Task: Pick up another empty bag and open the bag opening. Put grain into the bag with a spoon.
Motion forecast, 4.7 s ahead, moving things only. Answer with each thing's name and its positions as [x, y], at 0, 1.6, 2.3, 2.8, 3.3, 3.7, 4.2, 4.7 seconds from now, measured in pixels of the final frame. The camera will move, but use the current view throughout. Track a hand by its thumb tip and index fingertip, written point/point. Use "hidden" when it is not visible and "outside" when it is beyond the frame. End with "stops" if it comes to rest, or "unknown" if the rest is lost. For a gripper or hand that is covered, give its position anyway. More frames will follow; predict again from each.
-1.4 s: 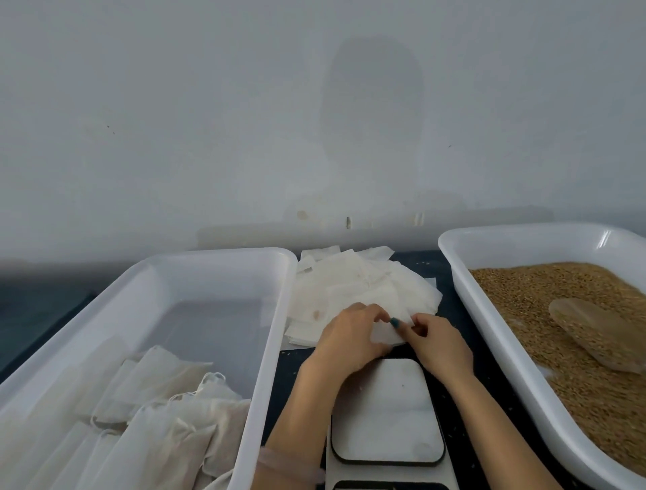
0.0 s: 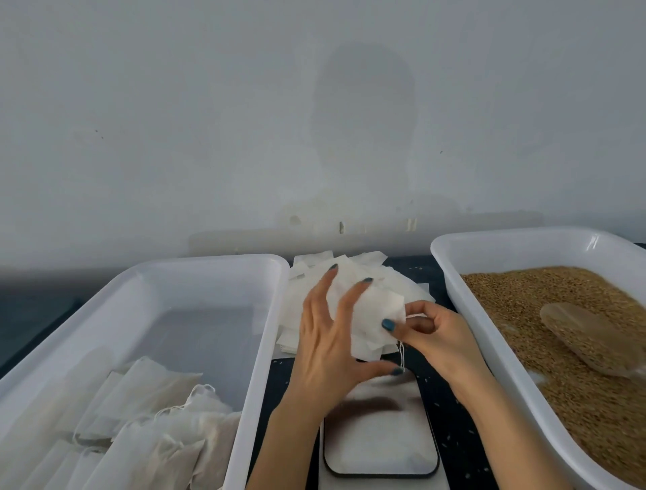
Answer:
white drawstring bag: [376, 317] [364, 336] [361, 331] [367, 336] [373, 339] [376, 339] [391, 347] [401, 359]
clear plastic scoop: [596, 340] [596, 340] [596, 340] [561, 323] [544, 314] [537, 309] [526, 326] [509, 352]
left hand: [404, 361]/[366, 279] [383, 349]/[350, 319] [368, 337]/[356, 316] [370, 342]/[370, 322] [376, 346]/[379, 330] [381, 350]/[380, 328] [408, 358]/[400, 332] [421, 373]/[416, 347]
right hand: [385, 322]/[397, 315] [369, 330]/[378, 332] [436, 348]/[426, 319] unknown

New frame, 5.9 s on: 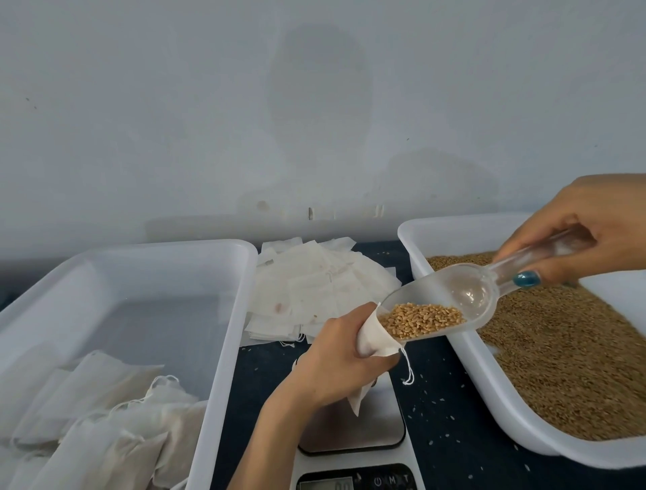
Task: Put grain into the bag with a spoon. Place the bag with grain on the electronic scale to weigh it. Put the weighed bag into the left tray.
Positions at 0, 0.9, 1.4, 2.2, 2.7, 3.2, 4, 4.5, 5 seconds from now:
white drawstring bag: [371, 347] [365, 339] [327, 320] [354, 353] [347, 378] [346, 378] [326, 356] [158, 325] [123, 366]
clear plastic scoop: [446, 303] [512, 310] [528, 312] [534, 311] stops
left hand: [398, 352]/[385, 328] [385, 339]/[388, 329] [346, 292]/[355, 311] [370, 335]/[342, 340] [335, 336]/[328, 328] [327, 332]/[320, 322] [319, 333]/[319, 330] [124, 308]/[117, 319] [88, 363]/[81, 370]

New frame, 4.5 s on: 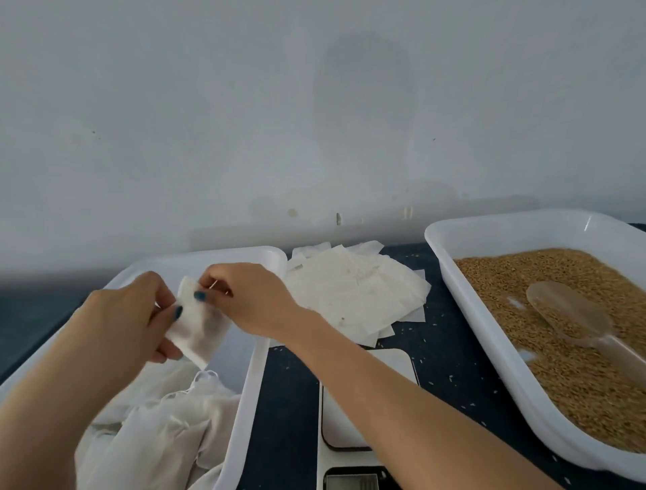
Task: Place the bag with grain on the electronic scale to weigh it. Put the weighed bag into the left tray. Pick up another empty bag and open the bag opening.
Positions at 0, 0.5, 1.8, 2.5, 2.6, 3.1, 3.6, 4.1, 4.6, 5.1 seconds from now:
white drawstring bag: [199, 324] [172, 361] [195, 354] stops
white drawstring bag: [402, 289] [402, 289] [386, 290] [368, 339] [369, 339] [382, 340] [400, 292] [393, 300] [399, 304] [385, 306]
left hand: [171, 309]/[165, 319] [144, 358]/[139, 364] [342, 319]/[338, 312] [347, 309]/[350, 306] [342, 310]/[349, 308] [350, 316]/[349, 314] [399, 314]/[393, 296] [390, 319]/[384, 298] [397, 326]/[386, 301] [373, 324]/[366, 303]
right hand: [200, 288]/[200, 293] [187, 358]/[196, 346] [400, 282]/[400, 281] [380, 328]/[378, 328] [382, 327]/[381, 327] [395, 321]/[392, 316] [400, 310]/[382, 304] [400, 308]/[383, 306] [397, 313]/[392, 324] [390, 333]/[407, 339]

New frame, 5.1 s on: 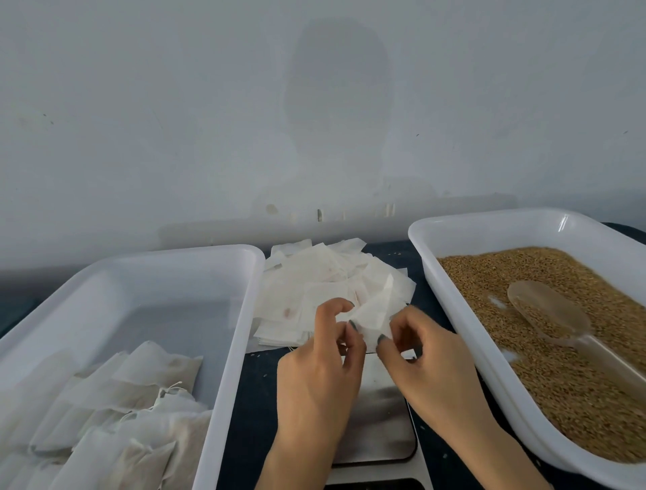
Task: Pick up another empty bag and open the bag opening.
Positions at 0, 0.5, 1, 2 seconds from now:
white drawstring bag: [371, 314] [355, 310] [361, 355] [363, 358]
left hand: [356, 330]/[350, 308] [347, 316]/[340, 301] [395, 383]/[372, 306] [378, 365]/[362, 348]
right hand: [375, 339]/[393, 346] [367, 347]/[360, 331] [379, 369]/[381, 362] [600, 355]/[634, 364]

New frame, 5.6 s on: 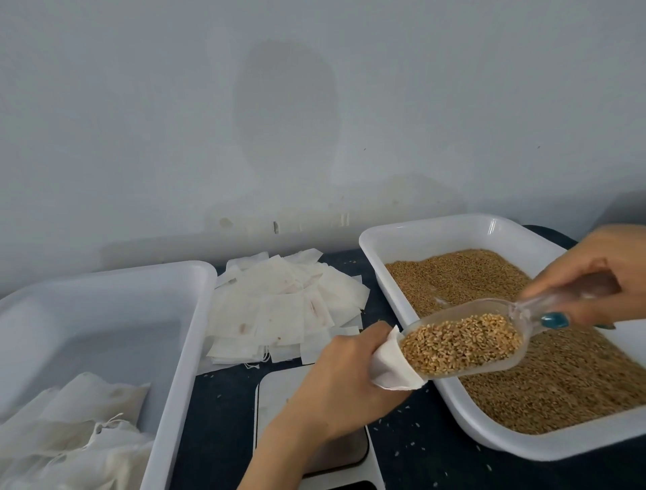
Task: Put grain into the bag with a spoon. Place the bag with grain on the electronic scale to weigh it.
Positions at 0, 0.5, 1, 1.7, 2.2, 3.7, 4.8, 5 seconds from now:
white drawstring bag: [392, 366] [394, 369] hidden hidden hidden [299, 381] [297, 376] [296, 352]
right hand: [538, 309]/[487, 299] [534, 305]/[475, 292] unknown

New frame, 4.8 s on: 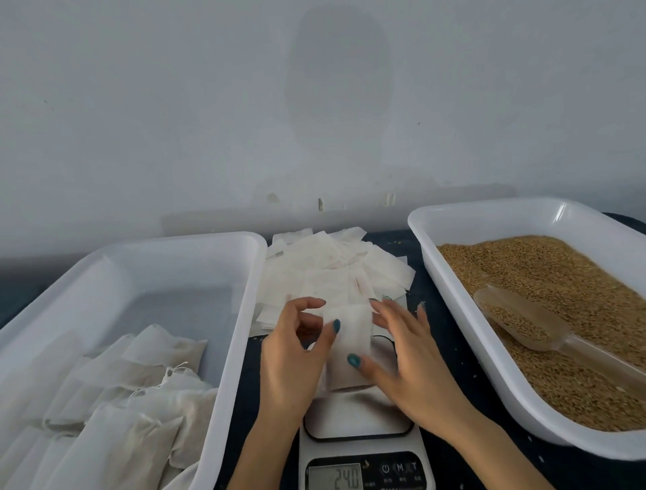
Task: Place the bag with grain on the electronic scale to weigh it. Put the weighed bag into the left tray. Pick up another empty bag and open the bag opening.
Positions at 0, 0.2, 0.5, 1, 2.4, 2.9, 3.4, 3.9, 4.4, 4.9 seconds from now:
white drawstring bag: [346, 346] [348, 321] [268, 308] [196, 332] [165, 356] stops
white drawstring bag: [394, 328] [394, 328] [394, 328] [394, 328] [377, 320] [379, 306] [352, 324] [336, 328] [331, 332] [334, 332]
left hand: [334, 324]/[324, 308] [332, 308]/[326, 295] [251, 289]/[251, 260] [207, 340]/[184, 317] [351, 387]/[342, 356] [344, 324]/[338, 299] [341, 342]/[344, 297] [334, 337]/[320, 316] [346, 335]/[320, 316] [339, 333]/[327, 312]
right hand: [349, 356]/[364, 302] [353, 332]/[354, 322] [274, 294]/[291, 313] [205, 316]/[205, 319] [387, 317]/[409, 303] [393, 297]/[398, 298] [338, 325]/[371, 324] [338, 326]/[343, 307] [338, 316]/[343, 323] [332, 333]/[332, 326]

